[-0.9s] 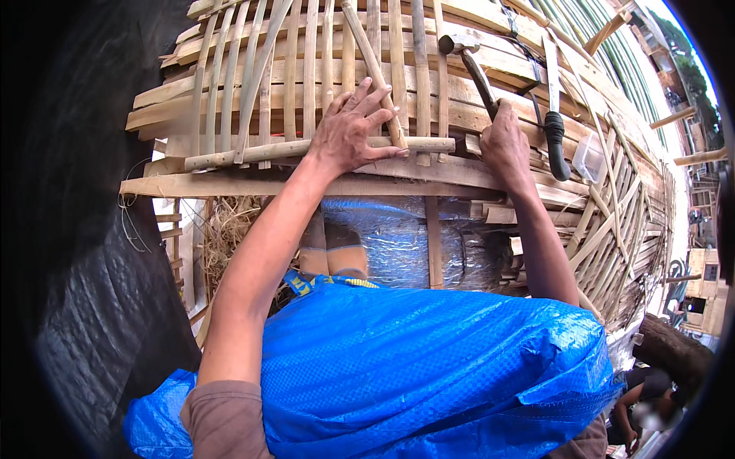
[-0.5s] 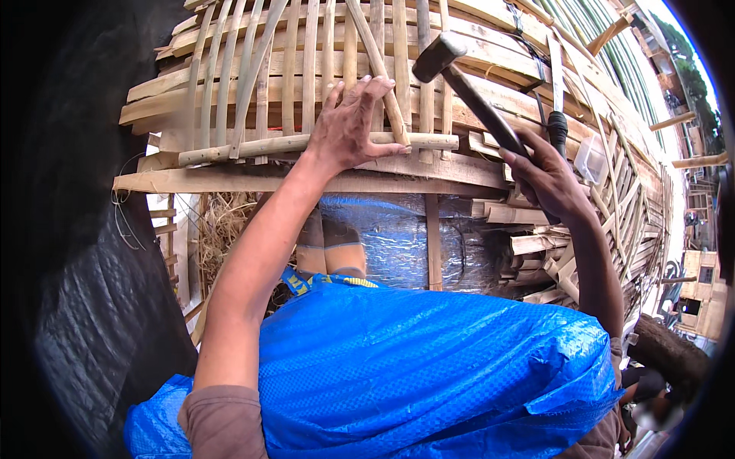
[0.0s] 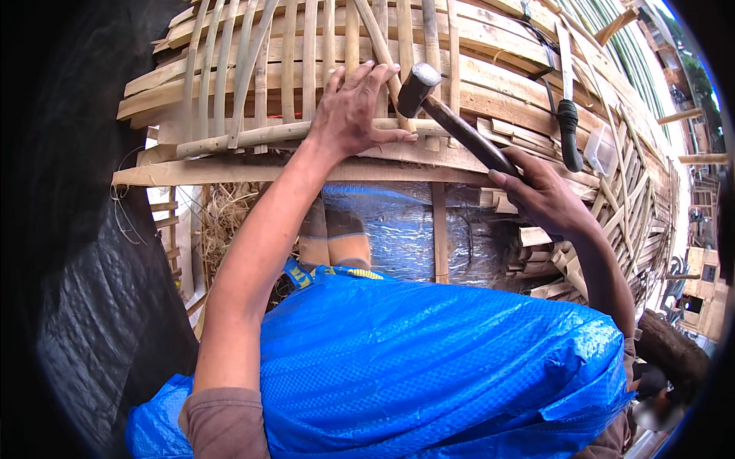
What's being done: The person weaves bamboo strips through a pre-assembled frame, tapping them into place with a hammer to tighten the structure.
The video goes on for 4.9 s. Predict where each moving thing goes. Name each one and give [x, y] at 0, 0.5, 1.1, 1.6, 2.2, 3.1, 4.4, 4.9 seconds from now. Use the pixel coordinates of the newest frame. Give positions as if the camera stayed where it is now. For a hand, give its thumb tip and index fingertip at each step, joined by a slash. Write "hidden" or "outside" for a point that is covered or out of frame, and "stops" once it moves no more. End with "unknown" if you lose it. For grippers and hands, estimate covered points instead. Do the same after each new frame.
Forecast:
hammer with dark handle and metal head: [452, 123] [453, 108] [474, 73] [478, 95] [455, 145] [458, 131] [450, 143] [482, 110]
right hand: [494, 177]/[496, 170] [494, 164]/[498, 161] [511, 158]/[512, 145] [507, 179]/[510, 156] [479, 200]/[484, 183] [479, 187]/[486, 168] [471, 198]/[476, 175] [493, 172]/[499, 163]

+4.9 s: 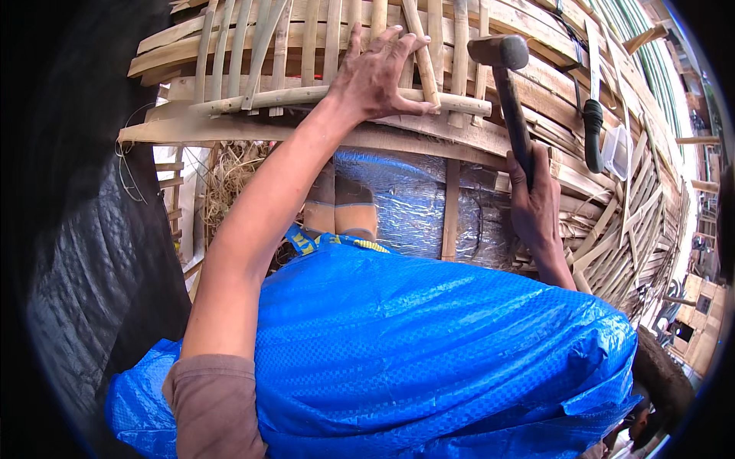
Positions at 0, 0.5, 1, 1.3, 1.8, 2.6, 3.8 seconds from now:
hammer with dark handle and metal head: [509, 98] [477, 105] [523, 106] [485, 122] [488, 120] [479, 124] [490, 196]
left hand: [431, 108]/[429, 38] [427, 116]/[429, 43] [433, 119]/[435, 40] [433, 118]/[435, 40] [427, 114]/[431, 37] [423, 115]/[425, 37] [409, 129]/[432, 61]
right hand: [513, 160]/[520, 153] [491, 172]/[499, 157] [523, 166]/[526, 171] [494, 176]/[502, 179] [496, 165]/[503, 172] [487, 171]/[497, 171] [476, 232]/[476, 242]

